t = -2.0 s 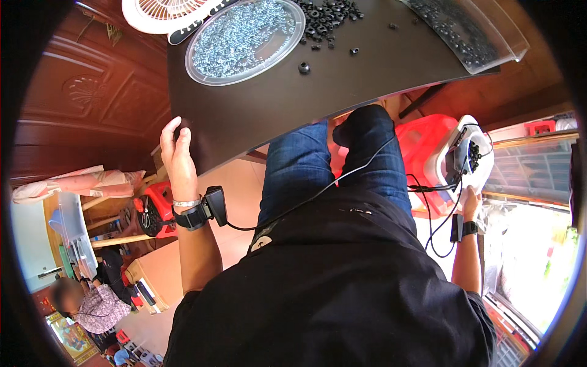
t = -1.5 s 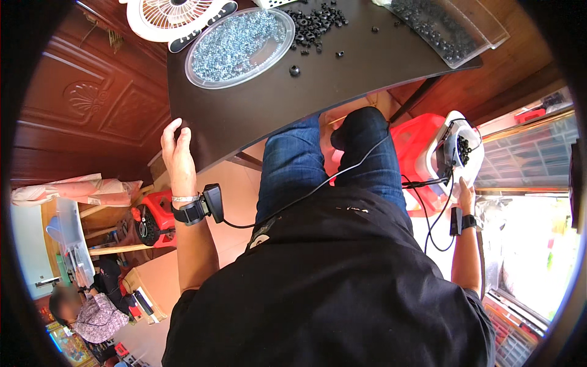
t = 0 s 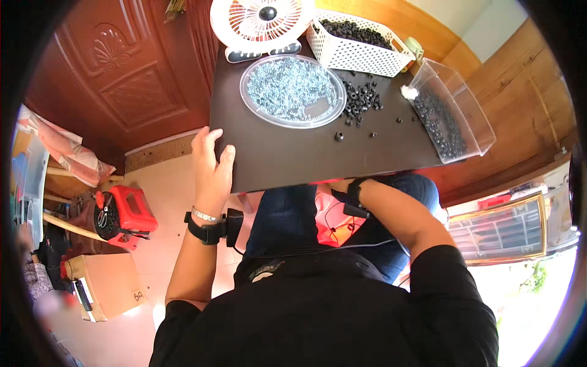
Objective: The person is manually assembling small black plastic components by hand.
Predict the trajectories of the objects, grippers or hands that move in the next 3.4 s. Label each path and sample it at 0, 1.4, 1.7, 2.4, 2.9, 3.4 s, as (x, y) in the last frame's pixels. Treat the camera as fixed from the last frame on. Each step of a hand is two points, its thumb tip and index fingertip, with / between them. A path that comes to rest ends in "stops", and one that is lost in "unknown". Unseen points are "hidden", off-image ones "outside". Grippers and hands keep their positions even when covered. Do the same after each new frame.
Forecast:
left hand: (229, 149)/(219, 132) (244, 157)/(228, 141) (238, 156)/(226, 139) (239, 157)/(226, 141) (232, 154)/(226, 140) (256, 106)/(257, 100)
right hand: (333, 170)/(331, 166) (277, 129)/(274, 130) (279, 138)/(276, 138) (282, 146)/(279, 147) (330, 152)/(327, 153) (348, 205)/(346, 205)

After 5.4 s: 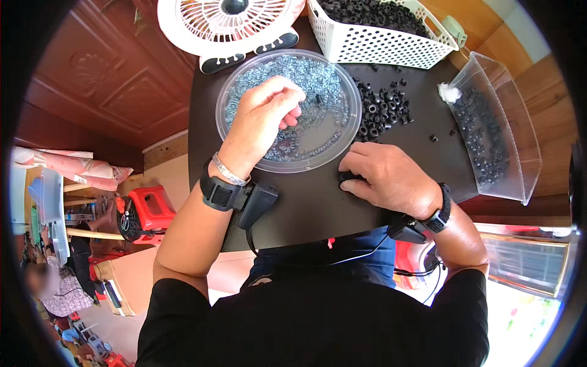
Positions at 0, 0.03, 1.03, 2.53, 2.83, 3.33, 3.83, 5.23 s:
black plastic ring housing: (346, 177) (345, 177) (305, 100) (268, 77) (271, 78) (271, 79) (301, 107) (289, 93)
left hand: (293, 93)/(302, 102) (294, 93)/(302, 101) (294, 98)/(309, 99) (259, 78)/(274, 79) (264, 78)/(274, 82) (262, 80)/(276, 80) (298, 106)/(306, 110) (280, 91)/(295, 96)
right hand: (353, 186)/(354, 170) (352, 187)/(352, 172) (308, 109)/(305, 88) (305, 144)/(304, 126) (300, 139)/(298, 130) (306, 105)/(307, 101) (310, 104)/(308, 101) (308, 85)/(312, 104)

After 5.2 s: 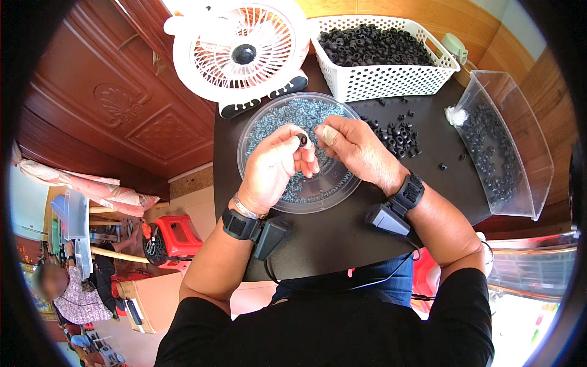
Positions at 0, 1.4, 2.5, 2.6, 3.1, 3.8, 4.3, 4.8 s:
black plastic ring housing: (302, 139) (295, 132) (310, 141) (312, 142) (283, 125) (284, 126) (305, 140) (312, 144)
small black plastic plunger: hidden (328, 143) (328, 143) (328, 143) (328, 143) (325, 144) (312, 136) (318, 130)
left hand: (294, 138)/(307, 142) (285, 133)/(301, 140) (297, 139)/(311, 139) (299, 139)/(315, 139) (276, 130)/(290, 130) (276, 128)/(287, 128) (292, 139)/(309, 142) (300, 140)/(313, 144)
right hand: (319, 130)/(324, 146) (327, 126)/(333, 119) (316, 155)/(312, 128) (316, 156)/(313, 131) (346, 118)/(346, 109) (334, 147)/(333, 139) (321, 140)/(311, 130) (324, 131)/(315, 126)

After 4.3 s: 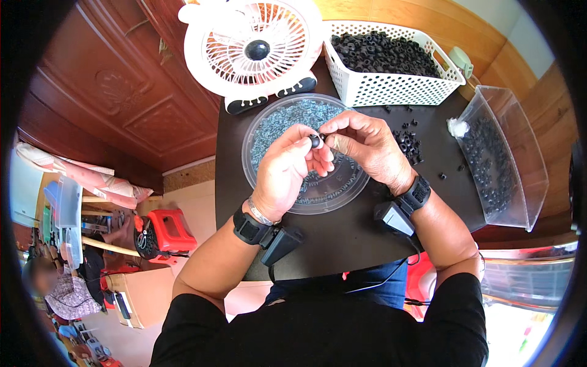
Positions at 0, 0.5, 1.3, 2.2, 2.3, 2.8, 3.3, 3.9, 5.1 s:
black plastic ring housing: (315, 141) (320, 146) (321, 146) (324, 149) (324, 149) (324, 151) (317, 145) (319, 152) (320, 153)
left hand: (302, 139)/(318, 143) (309, 141)/(322, 145) (317, 144)/(324, 151) (320, 147)/(325, 154) (321, 148)/(326, 154) (320, 149)/(325, 156) (309, 143)/(319, 145) (312, 145)/(326, 152) (312, 142)/(327, 152)
right hand: (330, 142)/(321, 132) (334, 134)/(324, 128) (340, 137)/(329, 131) (336, 142)/(326, 136) (335, 144)/(326, 138) (331, 145)/(325, 141) (319, 161)/(321, 136) stops

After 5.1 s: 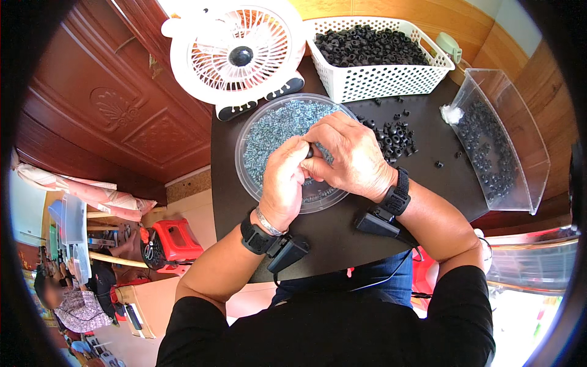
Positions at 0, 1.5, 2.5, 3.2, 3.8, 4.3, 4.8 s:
black plastic ring housing: (309, 151) (321, 162) (320, 159) (317, 153) (318, 158) (316, 152) (316, 153)
left hand: (300, 141)/(317, 149) (316, 156)/(316, 179) (313, 149)/(317, 174) (311, 147)/(318, 158) (312, 150)/(314, 170) (312, 152)/(318, 153) (317, 155)/(318, 159)
right hand: (311, 163)/(314, 140) (311, 173)/(335, 158) (309, 170)/(330, 158) (310, 169)/(330, 150) (307, 169)/(328, 158) (316, 160)/(333, 148) (311, 168)/(323, 147)

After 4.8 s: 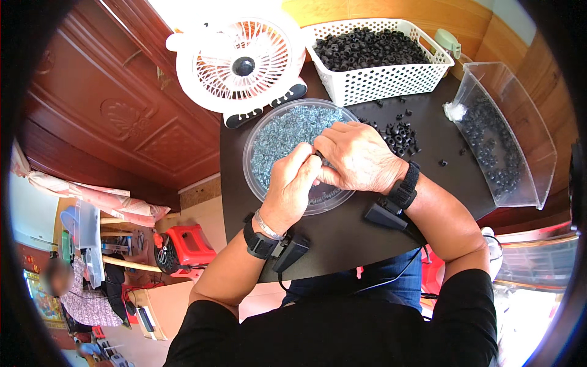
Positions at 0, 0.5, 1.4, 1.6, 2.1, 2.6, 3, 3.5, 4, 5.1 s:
black plastic ring housing: (318, 157) (316, 152) (253, 131) (265, 131) (293, 141) (305, 142) (308, 149) (277, 136) (278, 137) (301, 148)
left hand: (319, 159)/(321, 163) (310, 149)/(319, 160) (244, 128)/(256, 145) (259, 129)/(271, 142) (289, 137)/(297, 151) (305, 147)/(309, 143) (309, 156)/(307, 142) (270, 134)/(283, 139) (278, 138)/(285, 142) (298, 146)/(305, 156)
right hand: (314, 171)/(326, 151) (320, 155)/(326, 155) (336, 129)/(339, 127) (353, 109)/(357, 111) (376, 124)/(378, 120) (364, 118)/(366, 116) (369, 120)/(371, 120) (373, 119)/(375, 118) (344, 142)/(345, 138) (322, 158)/(324, 150)

